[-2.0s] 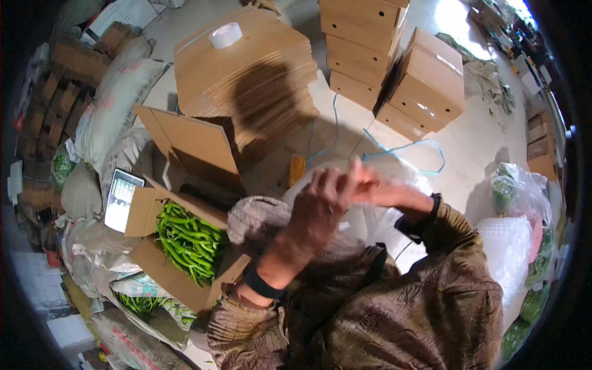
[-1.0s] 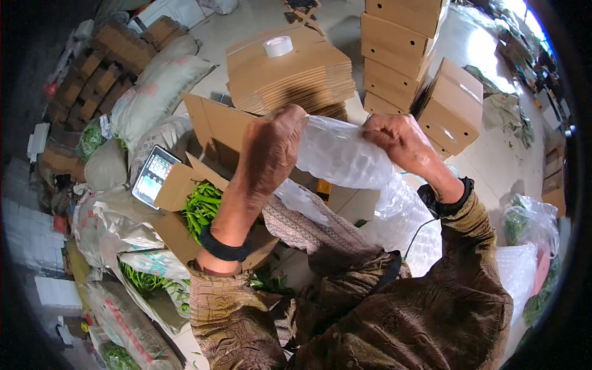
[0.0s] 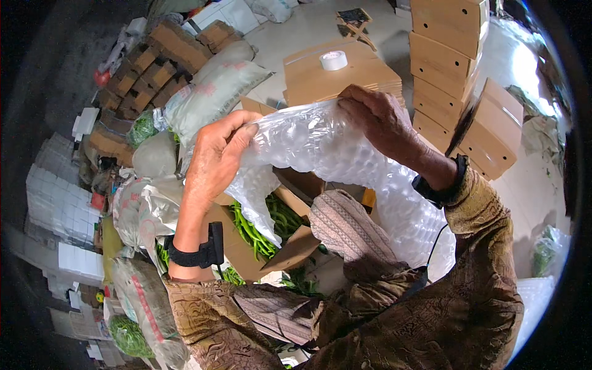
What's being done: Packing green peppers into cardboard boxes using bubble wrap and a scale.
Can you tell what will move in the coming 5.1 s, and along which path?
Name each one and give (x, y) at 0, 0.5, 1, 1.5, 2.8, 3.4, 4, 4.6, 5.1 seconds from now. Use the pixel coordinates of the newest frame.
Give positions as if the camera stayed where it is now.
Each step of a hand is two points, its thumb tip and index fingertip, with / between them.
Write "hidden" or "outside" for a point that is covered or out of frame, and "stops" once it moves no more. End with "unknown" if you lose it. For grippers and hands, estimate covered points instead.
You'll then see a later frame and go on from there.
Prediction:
small bubble wrap sheet: (273, 153) (275, 204) (234, 209) (196, 210) (242, 211) (248, 215) (252, 222) (251, 222) (251, 213)
long bubble wrap strip: (412, 208) (399, 211) (423, 213) (409, 245) stops
left hand: (254, 129)/(258, 124) (291, 143)/(286, 136) (164, 176)/(165, 178) (240, 212)/(240, 204) (263, 214)/(246, 216) (257, 221)/(250, 216) (234, 255)/(238, 251) (215, 220)/(215, 215) (245, 197)/(244, 198)
right hand: (348, 103)/(346, 104) (333, 122)/(330, 117) (460, 173)/(457, 173) (247, 183)/(235, 176) (272, 209)/(271, 193) (252, 222)/(247, 204) (261, 225)/(253, 207) (259, 227)/(253, 211) (260, 229)/(256, 211)

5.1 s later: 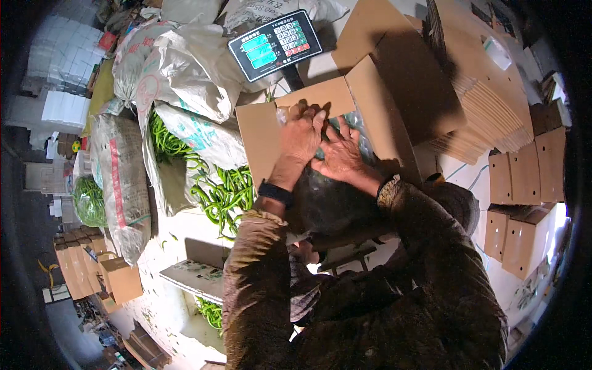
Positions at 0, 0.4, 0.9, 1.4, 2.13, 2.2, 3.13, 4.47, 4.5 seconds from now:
cardboard box of green peppers: (331, 162) (335, 164) (332, 158) (331, 157) (334, 154) (336, 152) (318, 163) stops
small bubble wrap sheet: (338, 157) (333, 175) stops
left hand: (324, 114)/(315, 109) (332, 134)/(316, 112) (335, 161)/(314, 118) (326, 193)/(322, 132) (331, 191)/(325, 129) (332, 190)/(326, 126) (291, 230)/(292, 228) (310, 91)/(306, 81) (310, 91)/(306, 82)
right hand: (313, 161)/(317, 133) (360, 249)/(342, 212) (355, 201)/(347, 181) (369, 181)/(372, 182) (407, 156)/(406, 148) (402, 150)/(399, 146) (362, 163)/(364, 133) (447, 206)/(456, 190) (447, 210)/(456, 192)

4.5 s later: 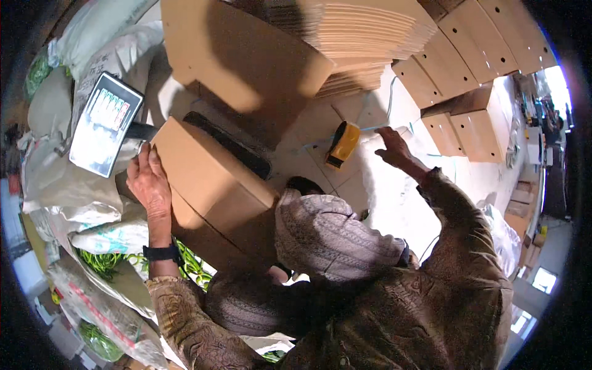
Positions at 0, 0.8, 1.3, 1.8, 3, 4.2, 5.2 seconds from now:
cardboard box of green peppers: (215, 202) (208, 204) (160, 230) stops
yellow tape dispenser: (342, 145) (332, 135) (229, 185) (208, 186) (205, 264) (219, 240) (211, 197)
left hand: (151, 154)/(146, 143) (170, 163)/(149, 144) (165, 242)/(180, 245) (156, 267)/(159, 253) (164, 313)/(147, 317) (169, 288)/(174, 276) (194, 221)/(194, 221)
right hand: (377, 153)/(377, 129) (342, 165)/(331, 123) (252, 213)/(211, 165) (219, 230)/(188, 168) (231, 316)/(197, 269) (242, 260)/(187, 238) (221, 193)/(192, 182)

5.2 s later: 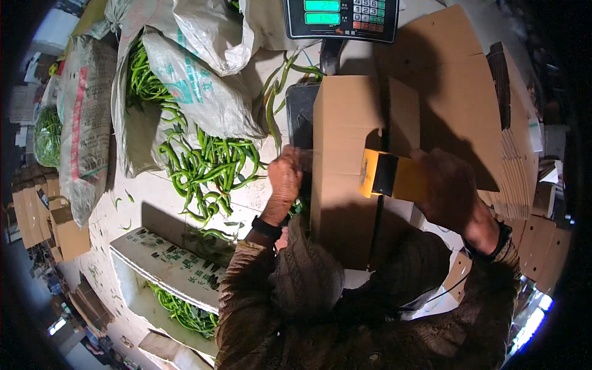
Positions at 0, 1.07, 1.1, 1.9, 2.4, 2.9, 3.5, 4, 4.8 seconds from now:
cardboard box of green peppers: (361, 166) (382, 152) (381, 153) (375, 164) (358, 176) (336, 167) (331, 170) (326, 168) (342, 169)
yellow tape dispenser: (393, 176) (390, 187) (390, 187) (416, 194) (420, 198) (324, 170) (393, 191) (397, 190) (334, 171)
left hand: (294, 156)/(295, 156) (411, 116)/(425, 107) (413, 118)/(426, 111) (408, 118)/(414, 111) (313, 151)/(341, 154) (280, 138)/(278, 132) (286, 142)/(274, 131) (262, 152)/(282, 156) (300, 128)/(292, 117)
right hand: (416, 187)/(417, 159) (414, 210)/(415, 165) (414, 212)/(415, 166) (424, 210)/(431, 178) (425, 210)/(432, 183) (347, 189)/(338, 149) (413, 211)/(414, 178) (403, 200)/(405, 175) (363, 193)/(359, 162)

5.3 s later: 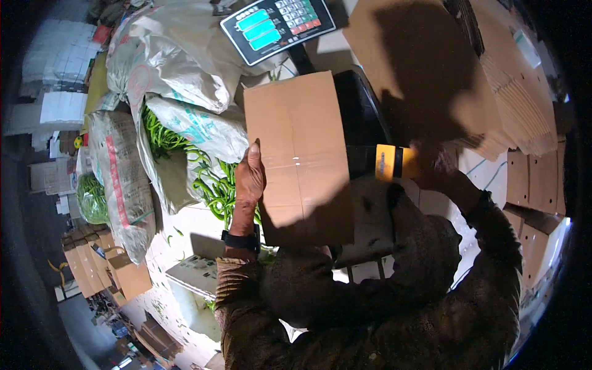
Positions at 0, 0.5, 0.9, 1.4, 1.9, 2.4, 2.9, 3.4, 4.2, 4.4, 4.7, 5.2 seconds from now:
cardboard box of green peppers: (298, 159) (289, 166) (290, 165) (292, 167) (282, 172) (331, 150) (374, 149) (348, 160) (356, 153) (364, 149) (338, 152) (338, 152)
yellow tape dispenser: (396, 163) (413, 167) (376, 160) (359, 155) (354, 151) (435, 148) (445, 151) (417, 98) (454, 159) (447, 154) (386, 144) (348, 159)
left hand: (255, 146)/(262, 144) (244, 150)/(255, 151) (243, 148)/(253, 152) (239, 154)/(252, 156) (221, 171)/(240, 166) (307, 144)/(275, 117) (301, 187)/(301, 183) (298, 190)/(313, 188) (254, 130)/(270, 121) (254, 133)/(265, 130) (279, 155)/(294, 135) (298, 167)/(304, 172)
right hand: (412, 170)/(413, 147) (426, 177)/(424, 160) (386, 165)/(382, 151) (356, 158)/(353, 144) (344, 159)/(343, 153) (436, 148)/(435, 142) (452, 150)/(444, 151) (429, 97)/(423, 93) (455, 169)/(450, 154) (444, 176)/(443, 135) (392, 178)/(397, 118) (359, 183)/(356, 148)

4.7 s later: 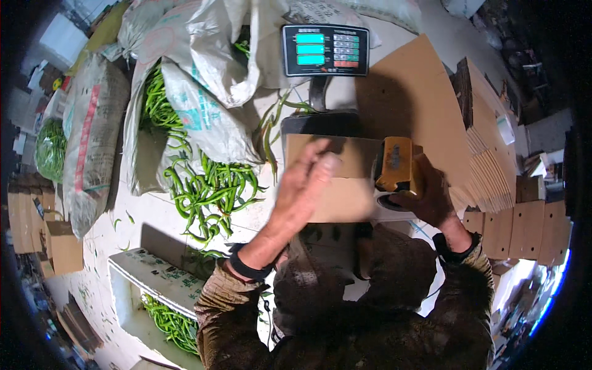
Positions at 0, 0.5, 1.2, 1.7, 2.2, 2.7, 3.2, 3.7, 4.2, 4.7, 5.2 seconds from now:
cardboard box of green peppers: (350, 178) (350, 178) (350, 178) (350, 178) (350, 178) (334, 180) (361, 181) (364, 178) (361, 177) (353, 176) (326, 179)
yellow tape dispenser: (398, 172) (367, 177) (338, 173) (328, 181) (347, 174) (328, 175) (434, 178) (432, 186) (431, 182) (415, 191) (398, 207)
left hand: (330, 154)/(330, 145) (331, 172)/(335, 177) (219, 165)/(220, 174) (269, 180)/(268, 182) (288, 148)/(294, 141) (303, 142)/(286, 126) (292, 143)/(275, 127) (295, 140)/(280, 123) (290, 140)/(276, 123) (281, 136)/(265, 120) (257, 122)/(246, 126)
right hand: (394, 201)/(413, 154) (369, 200)/(380, 169) (357, 189)/(356, 155) (348, 195)/(345, 166) (363, 195)/(364, 164) (350, 188)/(346, 162) (443, 188)/(446, 165) (442, 194)/(444, 175) (442, 190)/(446, 172) (412, 205)/(423, 184) (401, 213)/(408, 198)

